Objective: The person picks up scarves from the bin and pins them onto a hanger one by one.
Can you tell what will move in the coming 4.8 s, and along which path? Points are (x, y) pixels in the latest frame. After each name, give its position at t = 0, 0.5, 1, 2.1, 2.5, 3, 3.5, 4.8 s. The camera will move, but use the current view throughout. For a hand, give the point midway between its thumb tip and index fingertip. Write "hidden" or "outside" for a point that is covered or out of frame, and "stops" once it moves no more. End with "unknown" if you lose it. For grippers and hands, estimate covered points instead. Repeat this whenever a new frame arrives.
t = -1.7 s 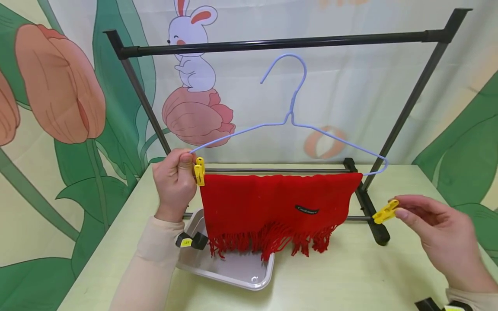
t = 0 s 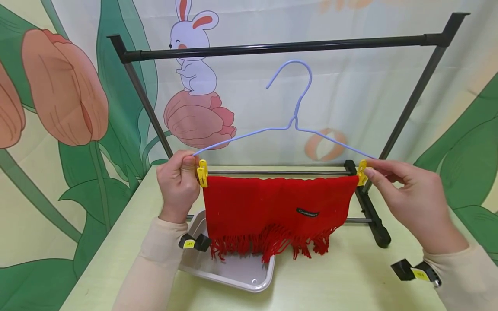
light blue wire hanger: (294, 127) (292, 128) (297, 135) (314, 131) (333, 126) (352, 124) (352, 116) (306, 75)
red fringed scarf: (279, 213) (278, 214) (281, 220) (298, 219) (313, 218) (328, 221) (330, 217) (301, 166)
yellow clothespin: (363, 173) (365, 176) (375, 192) (395, 200) (417, 202) (441, 205) (441, 199) (364, 142)
yellow clothespin: (203, 173) (200, 174) (201, 175) (218, 161) (232, 154) (246, 151) (249, 144) (246, 101)
left hand: (203, 158) (200, 159) (202, 160) (198, 152) (174, 145) stops
right hand: (357, 168) (373, 168) (370, 183) (385, 182) (406, 182) (429, 184) (430, 179) (359, 132)

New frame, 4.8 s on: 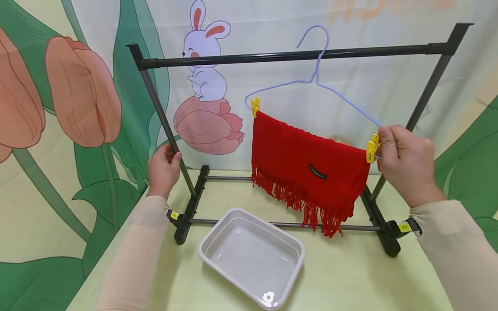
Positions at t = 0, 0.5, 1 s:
light blue wire hanger: (315, 82) (304, 100) hidden
red fringed scarf: (309, 171) (298, 181) hidden
yellow clothespin: (373, 149) (358, 165) hidden
yellow clothespin: (255, 106) (247, 122) hidden
right hand: (367, 138) (352, 153) unknown

